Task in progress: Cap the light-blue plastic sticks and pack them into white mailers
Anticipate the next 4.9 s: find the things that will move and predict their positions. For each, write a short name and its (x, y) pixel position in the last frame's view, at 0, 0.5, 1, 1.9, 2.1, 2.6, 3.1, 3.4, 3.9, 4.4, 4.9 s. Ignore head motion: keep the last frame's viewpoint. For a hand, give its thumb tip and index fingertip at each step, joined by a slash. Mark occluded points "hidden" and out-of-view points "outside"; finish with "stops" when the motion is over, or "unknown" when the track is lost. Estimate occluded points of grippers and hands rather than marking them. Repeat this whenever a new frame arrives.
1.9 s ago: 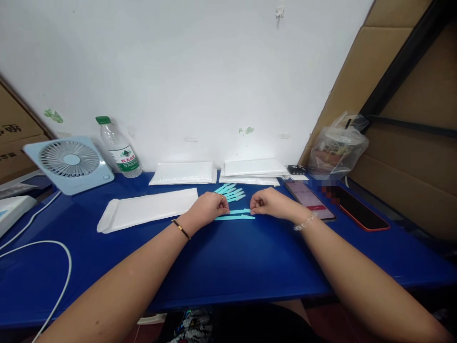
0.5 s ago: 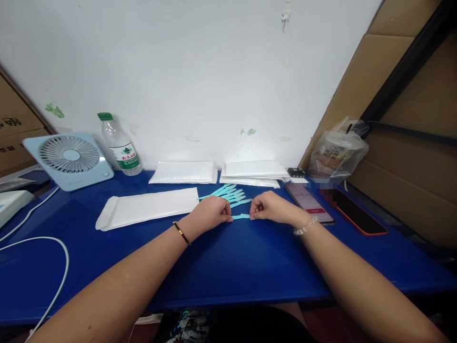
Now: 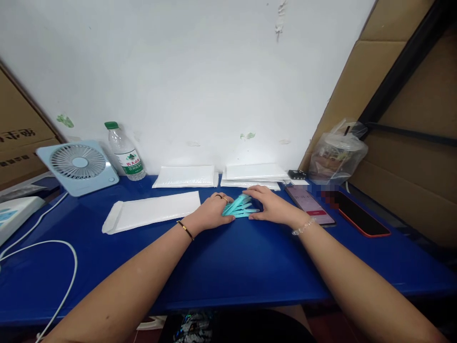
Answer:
white padded mailer: (152, 211) (152, 211) (152, 211) (152, 211) (152, 211) (178, 193) (208, 188) (222, 207) (221, 190) (208, 184) (203, 191)
bunch of light-blue plastic sticks: (239, 206) (239, 212) (239, 215) (239, 200) (257, 191) (260, 188) (256, 192) (263, 192) (300, 145) (223, 138) hidden
left hand: (235, 218)/(234, 203) (231, 217)/(232, 216) (230, 219)/(232, 211) (253, 218)/(253, 207) (243, 232)/(247, 191) (187, 171)/(182, 166) unknown
right hand: (251, 217)/(242, 194) (245, 218)/(242, 214) (247, 219)/(239, 210) (233, 205)/(229, 185) (250, 182)/(245, 190) (244, 186)/(243, 185) (240, 195)/(252, 198) (250, 200)/(261, 199) (294, 126)/(287, 146) (200, 129)/(207, 140) (215, 163)/(202, 131)

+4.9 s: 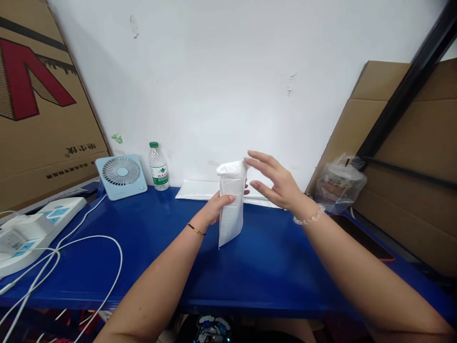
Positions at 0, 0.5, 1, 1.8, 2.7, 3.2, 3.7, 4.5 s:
white padded mailer: (231, 203) (244, 194) (262, 188) stops
white padded mailer: (199, 190) (199, 190) (206, 191) (207, 197) (239, 173) (206, 173) (187, 217) (188, 216)
bunch of light-blue plastic sticks: hidden hidden hidden hidden (264, 212) (254, 221) (250, 230) (258, 231)
left hand: (237, 197)/(246, 187) (231, 186)/(233, 180) (195, 191)/(189, 193) unknown
right hand: (251, 183)/(243, 160) (263, 171)/(270, 177) (273, 180)/(276, 178) (234, 212)/(227, 207) (264, 198)/(264, 207) (266, 204)/(267, 214) (258, 208)/(262, 219) (278, 199)/(275, 199)

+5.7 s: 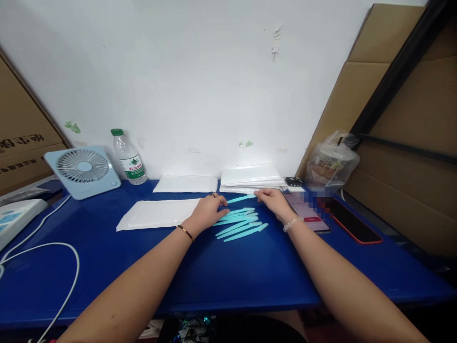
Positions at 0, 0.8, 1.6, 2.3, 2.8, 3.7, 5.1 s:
light-blue plastic stick: hidden hidden hidden (240, 214) (242, 196) hidden hidden
left hand: (229, 210)/(227, 205) (228, 209)/(224, 210) (224, 207)/(224, 209) (230, 215)/(226, 216) (229, 211)/(226, 211) (231, 211)/(229, 211) (236, 224)/(230, 223)
right hand: (254, 192)/(257, 199) (252, 204)/(250, 205) (251, 207)/(252, 207) (251, 212)/(251, 212) (260, 200)/(261, 202) (255, 217)/(256, 216) (255, 224)/(256, 221)

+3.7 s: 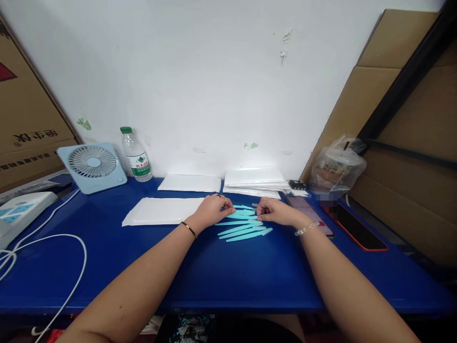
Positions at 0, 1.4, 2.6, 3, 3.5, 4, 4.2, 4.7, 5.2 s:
light-blue plastic stick: (249, 235) (249, 235) (249, 235) (246, 232) (249, 209) hidden hidden hidden hidden
left hand: (234, 211)/(232, 212) (239, 224)/(233, 223) (233, 218)/(231, 216) (237, 220)/(237, 207) (240, 211)/(240, 217) (237, 225)/(236, 216) (235, 225)/(234, 219) (233, 222)/(234, 217) (232, 205)/(233, 208)
right hand: (258, 218)/(259, 218) (258, 225)/(259, 223) (262, 214)/(264, 213) (268, 238)/(268, 235) (259, 212)/(261, 213) (268, 210)/(265, 211) (267, 218)/(264, 216) (259, 211)/(258, 212) (261, 201)/(262, 201)

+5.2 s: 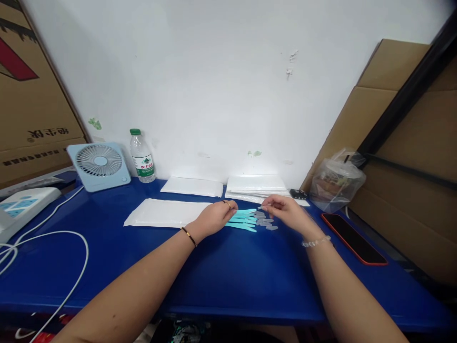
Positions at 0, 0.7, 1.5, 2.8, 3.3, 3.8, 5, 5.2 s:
light-blue plastic stick: (246, 212) (247, 213) (250, 247) stops
light-blue plastic stick: hidden hidden (245, 226) (248, 237) stops
left hand: (235, 210)/(236, 214) (238, 210)/(238, 216) (234, 228)/(232, 225) (234, 226)/(232, 225) (234, 227)/(233, 228) (234, 227)/(232, 228) (236, 225)/(237, 219) (235, 223)/(234, 222)
right hand: (264, 208)/(264, 208) (259, 214)/(257, 210) (266, 234)/(267, 233) (274, 224)/(271, 223) (265, 227)/(266, 229) (263, 235)/(263, 232) (272, 218)/(269, 217) (271, 222)/(268, 221)

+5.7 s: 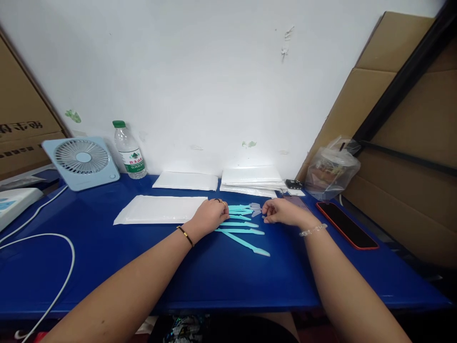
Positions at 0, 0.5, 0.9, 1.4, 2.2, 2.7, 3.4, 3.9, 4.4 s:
clear plastic cap: (264, 216) (253, 212) (249, 217) hidden hidden hidden hidden hidden hidden
right hand: (265, 222)/(265, 218) (257, 216)/(257, 213) (253, 218)/(251, 217) (257, 215)/(256, 216) (256, 210)/(254, 209) unknown

